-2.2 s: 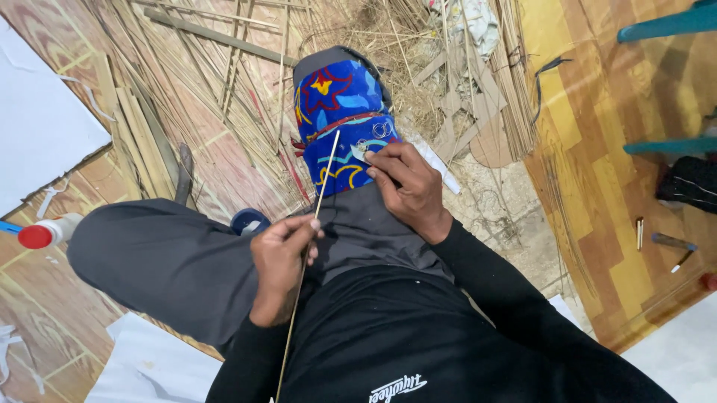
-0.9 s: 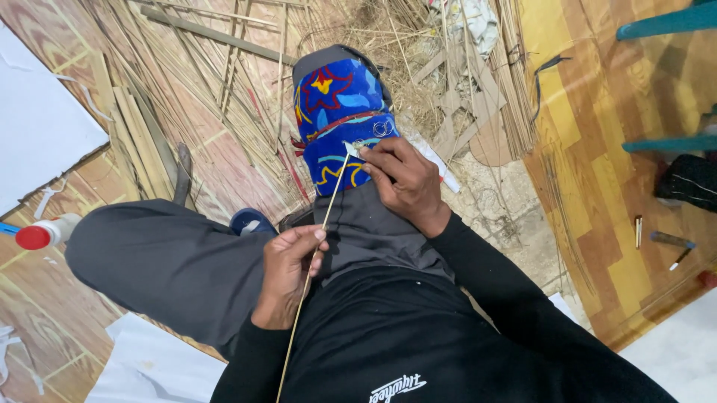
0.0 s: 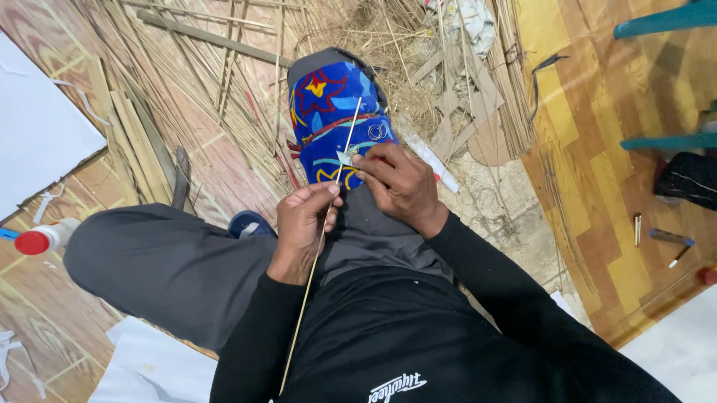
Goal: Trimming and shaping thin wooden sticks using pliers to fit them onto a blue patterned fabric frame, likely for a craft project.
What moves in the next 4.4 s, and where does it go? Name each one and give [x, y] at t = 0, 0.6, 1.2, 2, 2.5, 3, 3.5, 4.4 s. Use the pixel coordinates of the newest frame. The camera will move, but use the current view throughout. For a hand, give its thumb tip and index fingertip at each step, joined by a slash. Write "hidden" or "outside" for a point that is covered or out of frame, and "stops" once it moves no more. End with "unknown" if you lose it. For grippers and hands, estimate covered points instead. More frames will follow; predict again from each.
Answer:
thin bamboo stick: [319, 245] [322, 238] [317, 249] [310, 273] [305, 291] [322, 231] [312, 256] [322, 237]
left hand: [334, 188]/[335, 182] [339, 176]/[339, 171] [332, 194]/[333, 190] [323, 224]/[323, 218] [314, 251]/[316, 244] [338, 167]/[337, 162] [328, 202]/[329, 196] [339, 174]/[340, 169]

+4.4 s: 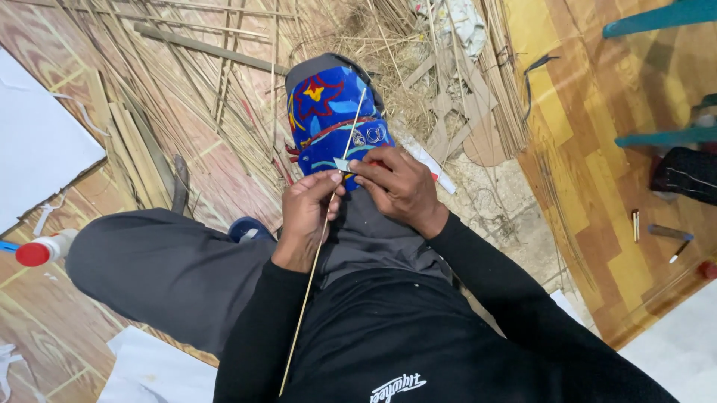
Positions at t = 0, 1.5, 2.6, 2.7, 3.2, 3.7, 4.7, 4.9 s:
thin bamboo stick: [320, 240] [314, 269] [314, 253] [314, 254] [314, 253] [324, 227] [341, 182] [334, 178]
red-handled utility knife: [364, 169] [389, 185] [360, 192] [360, 192] [358, 189] [377, 154] [386, 144] [368, 171]
left hand: [337, 176]/[338, 172] [323, 245]/[320, 237] [323, 225]/[320, 219] [322, 226]/[320, 221] [321, 227]/[321, 221] [322, 235]/[324, 229] [330, 221]/[332, 214] [326, 208]/[326, 200]
right hand: [355, 174]/[351, 166] [358, 179]/[352, 168] [331, 189]/[327, 184] [330, 189]/[326, 184] [327, 183]/[326, 180] [348, 137]/[344, 133] [357, 127]/[353, 121] [335, 168]/[332, 159]

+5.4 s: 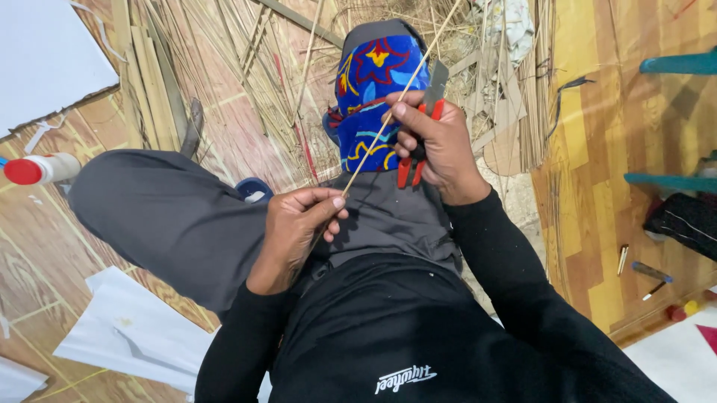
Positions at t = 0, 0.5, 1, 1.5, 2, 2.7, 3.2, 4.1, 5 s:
thin bamboo stick: [367, 154] [369, 158] [366, 153] [372, 149] [366, 175] [342, 212] [360, 199] [358, 204] [328, 223]
red-handled utility knife: [423, 124] [413, 146] [393, 172] [409, 153] [431, 138] [421, 151] [418, 170] [428, 154] [429, 153]
left hand: [340, 199]/[341, 192] [344, 201]/[345, 196] [348, 186]/[349, 183] [335, 217]/[336, 215] [317, 245]/[322, 242] [331, 219]/[334, 216] [368, 187]/[368, 184] [362, 198]/[361, 191] [359, 199]/[365, 182]
right hand: [396, 103]/[392, 95] [383, 132]/[379, 125] [364, 167]/[366, 161] [380, 138]/[380, 134] [406, 122]/[403, 121] [394, 136]/[396, 136] [391, 156]/[393, 158] [404, 138]/[406, 141] [407, 136]/[409, 139]

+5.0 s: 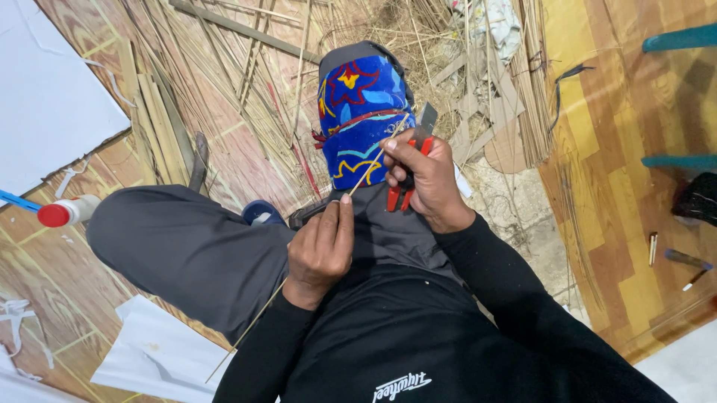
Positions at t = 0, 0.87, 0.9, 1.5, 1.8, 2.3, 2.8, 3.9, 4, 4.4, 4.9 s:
thin bamboo stick: [318, 237] [343, 217] [343, 216] [340, 227] [342, 223] [342, 223] [342, 223] [338, 227] [337, 230] [342, 221] [337, 229]
red-handled utility knife: [412, 157] [410, 163] [408, 165] [391, 166] [390, 161] stops
left hand: [344, 211]/[349, 194] [350, 204]/[351, 200] [349, 203]/[351, 200] [365, 164]/[366, 161] [364, 162]/[364, 159] [363, 163]/[363, 160] [363, 165]/[362, 160] [358, 172]/[358, 167] [356, 176]/[356, 170] [363, 164]/[363, 160] [359, 172]/[359, 167]
right hand: [388, 143]/[391, 146] [381, 151]/[386, 149] [378, 154]/[384, 152] [381, 168]/[380, 154] [381, 163]/[375, 152] stops

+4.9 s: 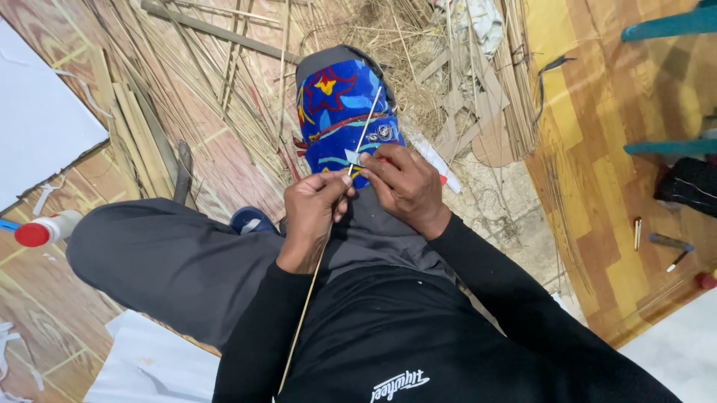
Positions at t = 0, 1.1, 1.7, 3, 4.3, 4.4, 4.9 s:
left hand: [346, 179]/[346, 174] [344, 185]/[345, 179] [339, 193]/[339, 188] [342, 179]/[343, 173] [342, 173]/[343, 168] [340, 179]/[341, 174] [341, 181]/[342, 176]

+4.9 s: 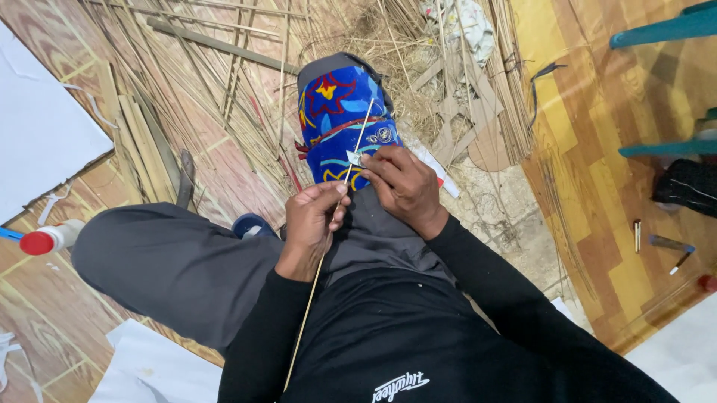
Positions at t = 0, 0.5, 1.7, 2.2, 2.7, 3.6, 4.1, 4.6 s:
thin bamboo stick: [325, 246] [314, 272] [310, 286] [320, 247] stops
left hand: [342, 188]/[343, 183] [326, 223]/[329, 218] [322, 237]/[325, 231] [339, 188]/[341, 184] [341, 191]/[343, 185] [334, 202]/[336, 198] [338, 191]/[339, 188] [335, 194]/[337, 190]

